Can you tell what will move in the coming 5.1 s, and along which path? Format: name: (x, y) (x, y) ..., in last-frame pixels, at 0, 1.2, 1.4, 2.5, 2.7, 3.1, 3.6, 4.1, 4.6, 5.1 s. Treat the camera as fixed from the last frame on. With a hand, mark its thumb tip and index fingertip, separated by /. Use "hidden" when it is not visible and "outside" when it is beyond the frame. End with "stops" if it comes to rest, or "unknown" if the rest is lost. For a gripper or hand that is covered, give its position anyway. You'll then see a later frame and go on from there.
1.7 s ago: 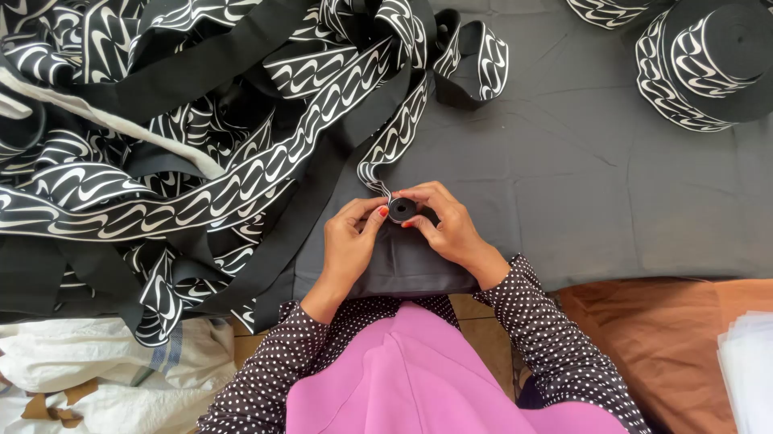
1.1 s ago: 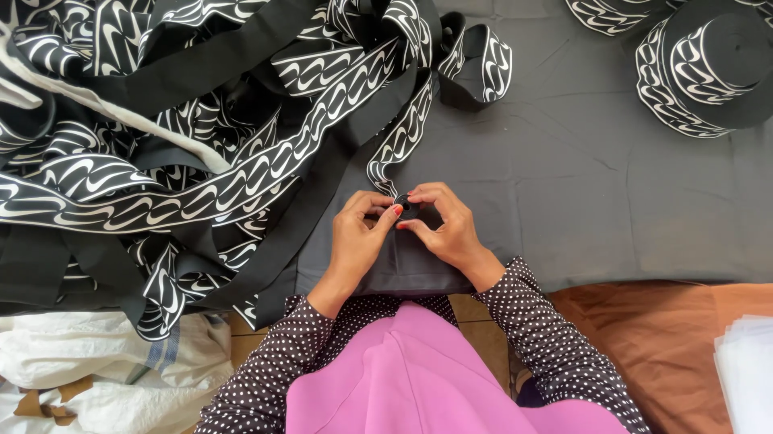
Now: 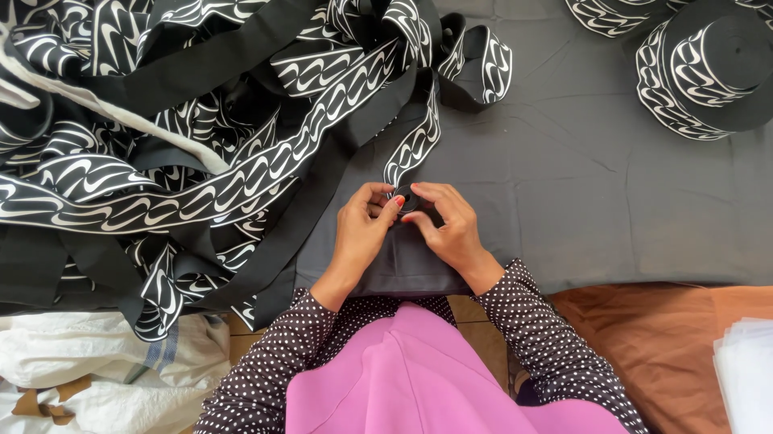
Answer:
small roll of black-and-white elastic band: (406, 200) (409, 199) (410, 199) (414, 197) (411, 201) (410, 198) (412, 197) (413, 193) (412, 199) (406, 184)
left hand: (400, 200)/(393, 190) (402, 195)/(397, 178) (401, 196)/(403, 183) (401, 194)/(402, 190) (402, 200)/(399, 189) (402, 199)/(393, 181) (402, 200)/(400, 185) (410, 211)/(403, 179) (407, 191)/(377, 163) (407, 197)/(393, 173)
right hand: (405, 209)/(413, 189) (401, 212)/(411, 193) (404, 211)/(410, 195) (411, 208)/(419, 195) (410, 209)/(413, 194) (408, 219)/(420, 169) (396, 223)/(430, 171) (416, 203)/(424, 176) (415, 215)/(438, 184) (402, 217)/(431, 170)

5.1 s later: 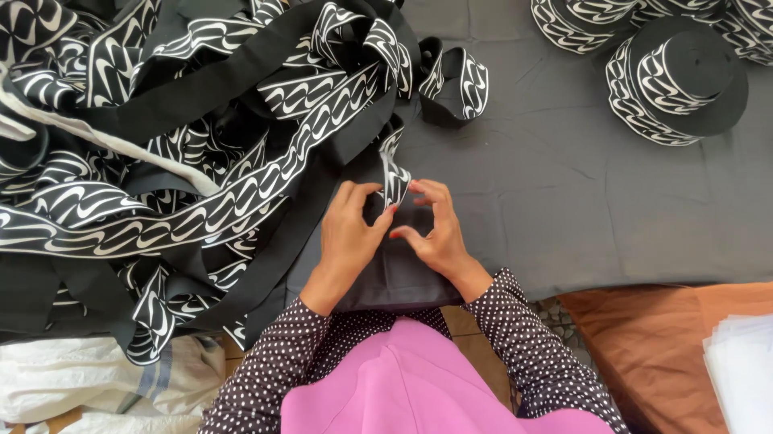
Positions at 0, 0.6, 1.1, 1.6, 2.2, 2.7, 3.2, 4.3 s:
small roll of black-and-white elastic band: (391, 198) (387, 205) (399, 207) (397, 207) (398, 208) (398, 208) (400, 206) (411, 205)
left hand: (392, 210)/(378, 187) (398, 218)/(386, 178) (412, 224)/(396, 196) (402, 225)/(389, 180) (403, 228)/(386, 176) (407, 228)/(382, 172) (405, 222)/(395, 193) (398, 221)/(400, 195)
right hand: (389, 230)/(414, 183) (411, 213)/(409, 191) (420, 211)/(412, 191) (398, 222)/(409, 195) (397, 223)/(405, 179) (399, 227)/(406, 175) (428, 201)/(417, 205) (399, 221)/(415, 192)

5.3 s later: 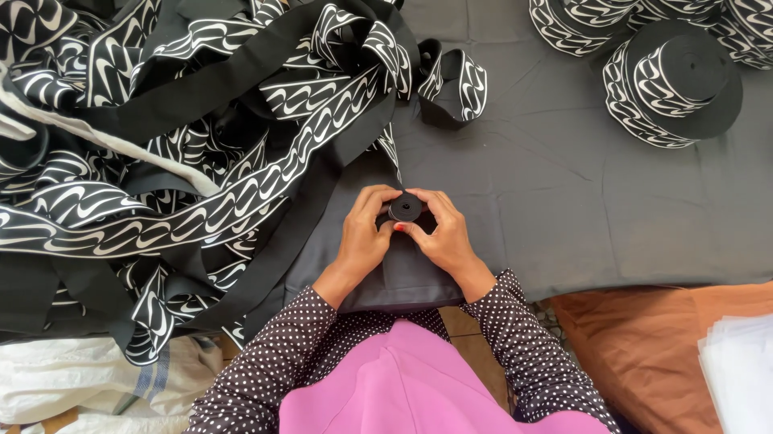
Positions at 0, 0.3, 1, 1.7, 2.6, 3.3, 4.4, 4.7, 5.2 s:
left hand: (396, 222)/(400, 193) (394, 221)/(395, 197) (396, 219)/(405, 192) (407, 216)/(398, 192) (416, 221)/(400, 194) (408, 225)/(398, 194) (403, 222)/(405, 197) stops
right hand: (395, 223)/(411, 194) (396, 222)/(411, 193) (394, 227)/(412, 194) (401, 221)/(411, 188) (412, 220)/(412, 183) (404, 235)/(403, 188) (398, 226)/(412, 195) stops

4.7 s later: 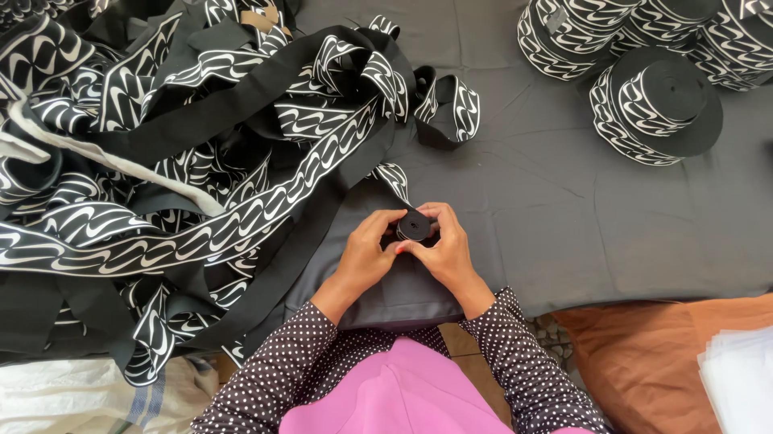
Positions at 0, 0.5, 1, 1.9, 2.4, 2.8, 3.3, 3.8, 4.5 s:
small roll of black-and-white elastic band: (414, 227) (413, 226) (484, 212) (508, 250) (467, 241) (410, 223) (397, 226) stops
left hand: (401, 243)/(404, 213) (400, 240)/(401, 208) (283, 143)/(257, 110) (335, 161)/(345, 150) (416, 254)/(420, 239) (399, 244)/(395, 213) (406, 250)/(393, 209) (400, 246)/(395, 209) (401, 245)/(402, 212)
right hand: (397, 244)/(421, 216) (399, 240)/(413, 212) (471, 221)/(493, 193) (503, 258)/(513, 234) (443, 250)/(468, 224) (392, 233)/(415, 206) (407, 238)/(406, 208) (412, 227)/(406, 209) (411, 225)/(411, 210)

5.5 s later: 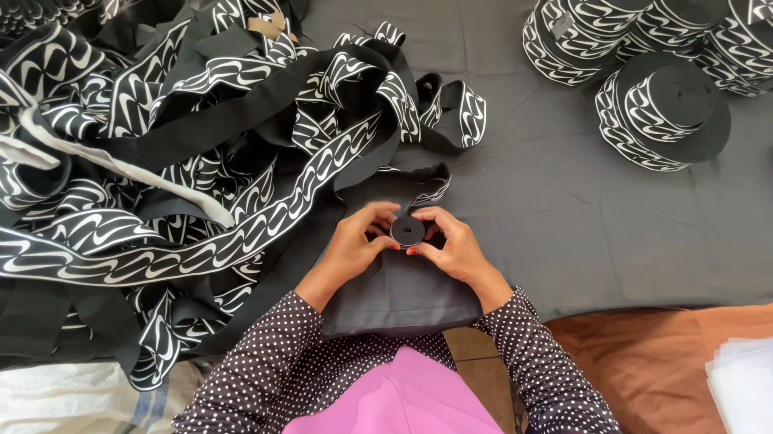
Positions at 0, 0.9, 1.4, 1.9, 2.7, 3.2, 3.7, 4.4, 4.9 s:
left hand: (398, 242)/(398, 209) (403, 242)/(403, 211) (407, 243)/(407, 213) (407, 245)/(398, 210) (403, 240)/(408, 219) (415, 242)/(406, 216) (403, 235)/(398, 208) (411, 242)/(409, 210) (417, 249)/(407, 215)

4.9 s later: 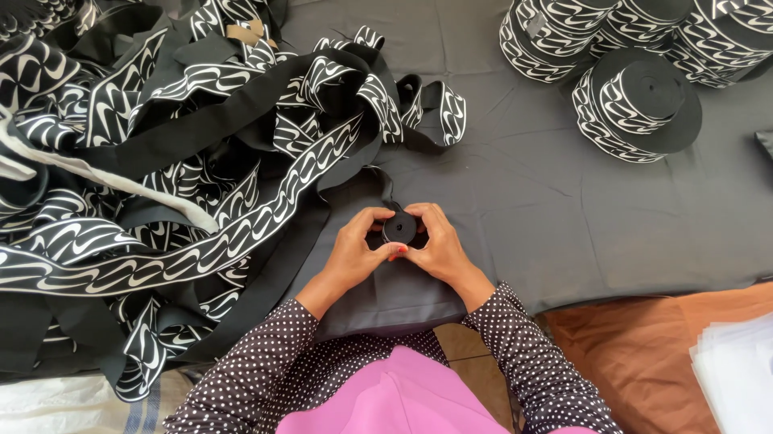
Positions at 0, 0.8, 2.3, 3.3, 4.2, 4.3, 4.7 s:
small roll of black-and-white elastic band: (400, 228) (401, 229) (411, 227) (409, 228) (409, 231) (409, 233) (404, 244)
tangled loose black-and-white elastic band: (198, 197) (198, 197) (198, 197) (206, 176) (195, 179) stops
left hand: (404, 247)/(393, 214) (400, 244)/(391, 216) (391, 232)/(387, 206) (179, 61)/(126, 57) (196, 44)/(207, 32) (211, 19)/outside (301, 159)/(328, 115)

